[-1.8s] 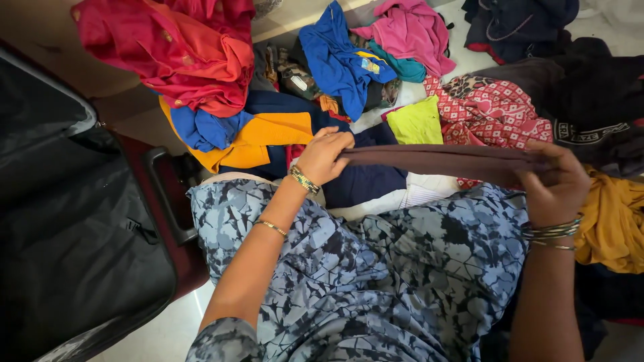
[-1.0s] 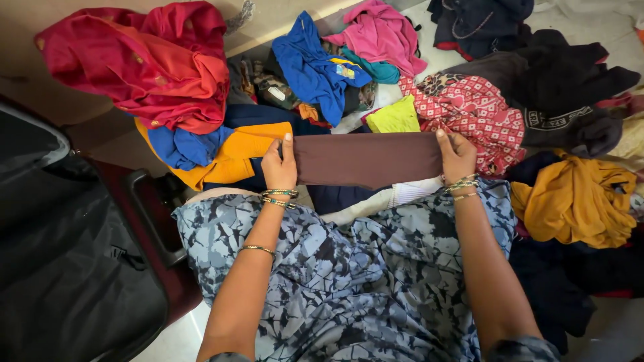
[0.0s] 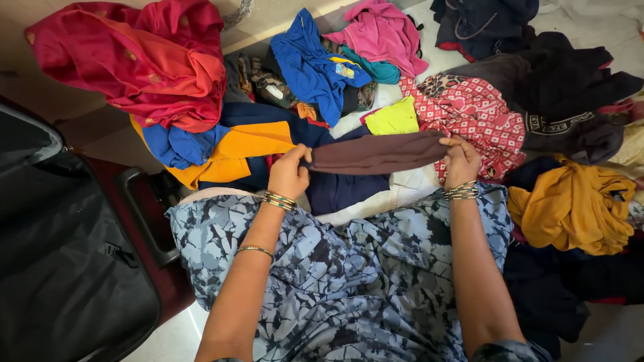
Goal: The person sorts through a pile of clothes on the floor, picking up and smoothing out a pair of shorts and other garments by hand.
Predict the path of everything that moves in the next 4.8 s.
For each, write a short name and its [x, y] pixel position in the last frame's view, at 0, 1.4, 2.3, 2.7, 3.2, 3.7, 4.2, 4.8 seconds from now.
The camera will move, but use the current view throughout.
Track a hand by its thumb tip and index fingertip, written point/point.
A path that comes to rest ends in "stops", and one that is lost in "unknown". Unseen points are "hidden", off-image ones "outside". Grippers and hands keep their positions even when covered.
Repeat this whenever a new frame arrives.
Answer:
small brown pants: [377, 154] [382, 153] [338, 152] [339, 149] [345, 170] [393, 148] [406, 118] [398, 112]
left hand: [301, 168]/[308, 160] [382, 191]/[382, 179] [312, 148]/[303, 139] [319, 158]/[320, 173] [330, 164]/[322, 149] [376, 136]/[374, 119] [394, 135]/[370, 108] [365, 170]/[360, 145]
right hand: [450, 146]/[445, 144] [445, 158]/[449, 140] [373, 153]/[379, 144] [358, 152]/[370, 139] [362, 192]/[368, 178] [414, 159]/[410, 152] [425, 132]/[426, 128] [374, 145]/[381, 119]

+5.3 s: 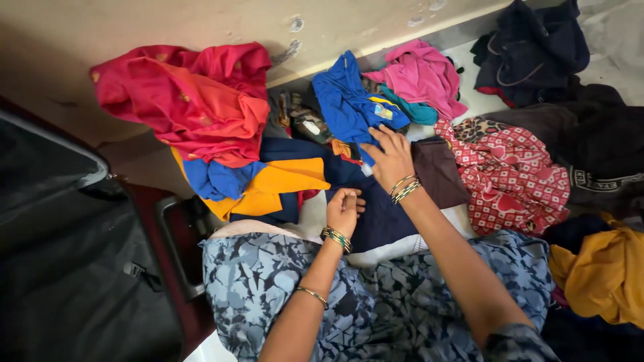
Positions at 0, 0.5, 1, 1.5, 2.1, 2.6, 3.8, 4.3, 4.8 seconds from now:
blue shorts with yellow trim: [354, 103] [365, 206] [386, 228] [393, 230] [424, 232] [428, 223] [396, 186] [380, 174] [378, 174]
left hand: [354, 193]/[359, 195] [328, 176]/[360, 178] [385, 241]/[396, 225] [403, 236]/[410, 219] [390, 236]/[393, 223] [398, 238]/[397, 227] [354, 156]/[354, 151] [338, 192]/[322, 182] [331, 189]/[325, 188]
right hand: [375, 165]/[361, 142] [374, 288]/[365, 283] [439, 250]/[475, 208] [455, 254]/[455, 243] [513, 264]/[495, 263] [492, 264]/[502, 252] [485, 176]/[493, 151] [436, 201]/[441, 200] [431, 196]/[433, 205]

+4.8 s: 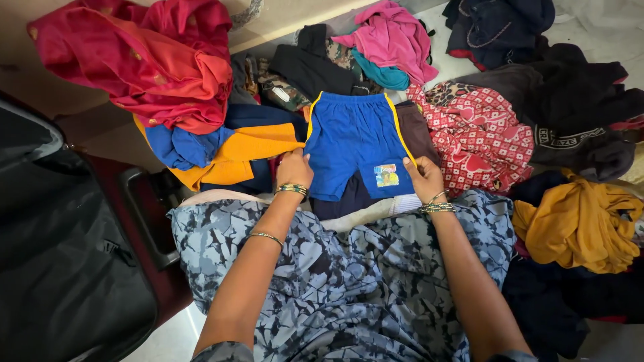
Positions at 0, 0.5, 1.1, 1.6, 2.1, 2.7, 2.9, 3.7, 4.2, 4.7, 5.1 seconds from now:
blue shorts with yellow trim: [355, 143] [361, 145] [359, 160] [353, 157] [355, 159] [355, 179] [350, 186] [378, 185] [365, 158] [367, 191] [338, 174]
left hand: [306, 158]/[301, 157] [310, 142]/[299, 146] [314, 143]/[304, 138] [307, 126]/[305, 118] [329, 133]/[331, 102] [339, 156]/[326, 146] [335, 151]/[334, 133] [374, 251]/[351, 173] [336, 188]/[337, 154] [345, 214]/[351, 203] [360, 217]/[342, 194]
right hand: [405, 161]/[408, 170] [438, 157]/[439, 161] [417, 154]/[418, 155] [394, 130]/[404, 133] [380, 134]/[383, 113] [398, 173]/[418, 168] [404, 194]/[390, 180] [392, 188]/[399, 155] [407, 177]/[414, 152] [406, 211]/[413, 197] [352, 181]/[366, 165]

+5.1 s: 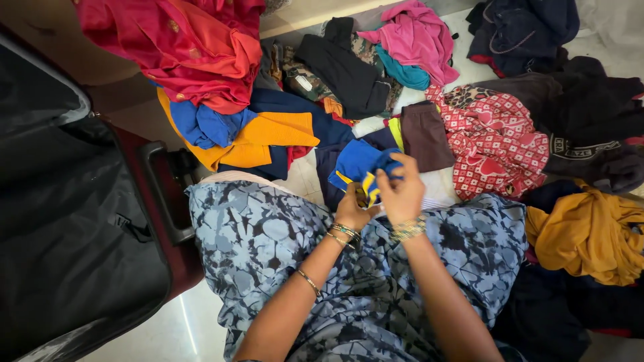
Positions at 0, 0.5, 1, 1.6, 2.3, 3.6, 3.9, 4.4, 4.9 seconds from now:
blue shorts with yellow trim: [364, 167] [361, 164] [366, 164] [360, 166] [365, 171] [441, 131] [438, 133] [435, 132] [442, 139]
left hand: [381, 211]/[364, 187] [360, 183]/[356, 184] [360, 172]/[353, 171] [348, 171]/[338, 178] [337, 174]/[330, 176] [363, 151]/[367, 156] [363, 150]/[367, 155] [365, 148]/[368, 154] [357, 145]/[360, 146]
right hand: [380, 173]/[396, 158] [379, 159]/[380, 148] [378, 173]/[376, 167] [360, 182]/[349, 162] [376, 212]/[356, 184] [419, 159]/[433, 131] [416, 145]/[423, 120] [409, 145]/[423, 118] [385, 90]/[404, 78]

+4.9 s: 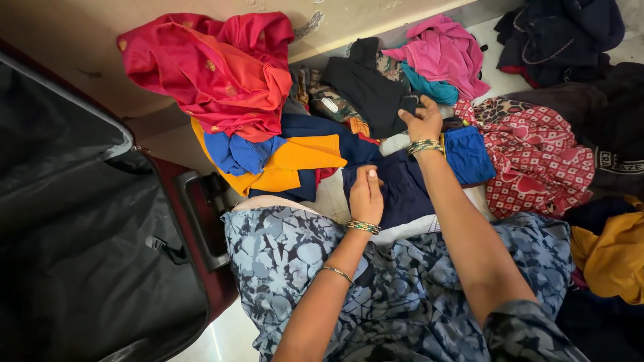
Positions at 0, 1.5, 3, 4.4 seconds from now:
black leggings: [369, 88] [395, 183] [414, 206] [407, 218]
left hand: [374, 170]/[377, 170] [425, 240]/[423, 224] [393, 226]/[406, 211] [391, 235]/[400, 210]
right hand: [400, 110]/[420, 96] [440, 234]/[450, 230] [436, 251]/[444, 228] [439, 242]/[431, 227]

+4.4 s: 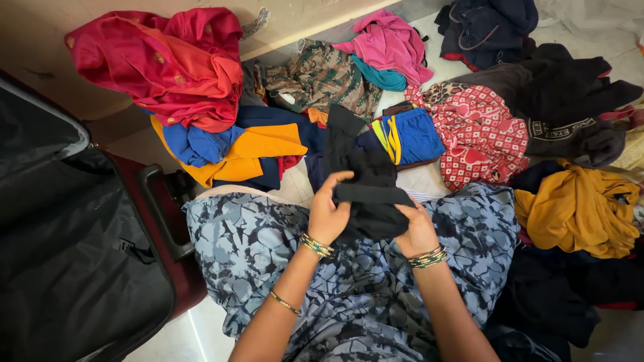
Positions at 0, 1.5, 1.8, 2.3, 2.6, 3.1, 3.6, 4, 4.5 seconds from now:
black leggings: [364, 186] [365, 193] [373, 202] [374, 201] [362, 200] [372, 205] [361, 205] [368, 210] [355, 200]
left hand: [349, 202]/[355, 178] [354, 205]/[356, 182] [363, 215]/[364, 197] [362, 217]/[360, 195] [353, 203]/[353, 192] [355, 220]/[358, 192] [352, 209]/[347, 195] [359, 216]/[364, 206] [338, 198]/[357, 195]
right hand: [395, 206]/[387, 193] [380, 216]/[389, 203] [393, 208]/[399, 195] [400, 204]/[397, 196] [374, 226]/[379, 212] [393, 220]/[393, 206] [381, 224]/[377, 210] [394, 214]/[386, 200] [404, 207]/[402, 194]

